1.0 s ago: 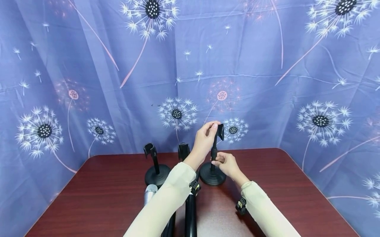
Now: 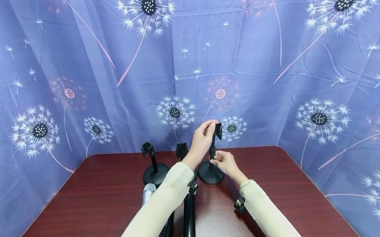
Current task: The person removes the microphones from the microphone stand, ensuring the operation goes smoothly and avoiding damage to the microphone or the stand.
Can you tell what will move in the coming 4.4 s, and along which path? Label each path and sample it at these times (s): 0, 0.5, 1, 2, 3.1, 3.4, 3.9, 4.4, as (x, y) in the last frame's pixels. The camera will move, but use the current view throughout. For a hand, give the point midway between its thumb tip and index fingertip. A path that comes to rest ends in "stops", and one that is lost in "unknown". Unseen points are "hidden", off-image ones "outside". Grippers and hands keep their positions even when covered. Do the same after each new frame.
black desktop microphone stand: (213, 154) (212, 154) (212, 153) (212, 154) (213, 159) (212, 164) stops
left hand: (219, 122) (219, 122) (216, 118) (219, 121) (219, 131) (217, 138) stops

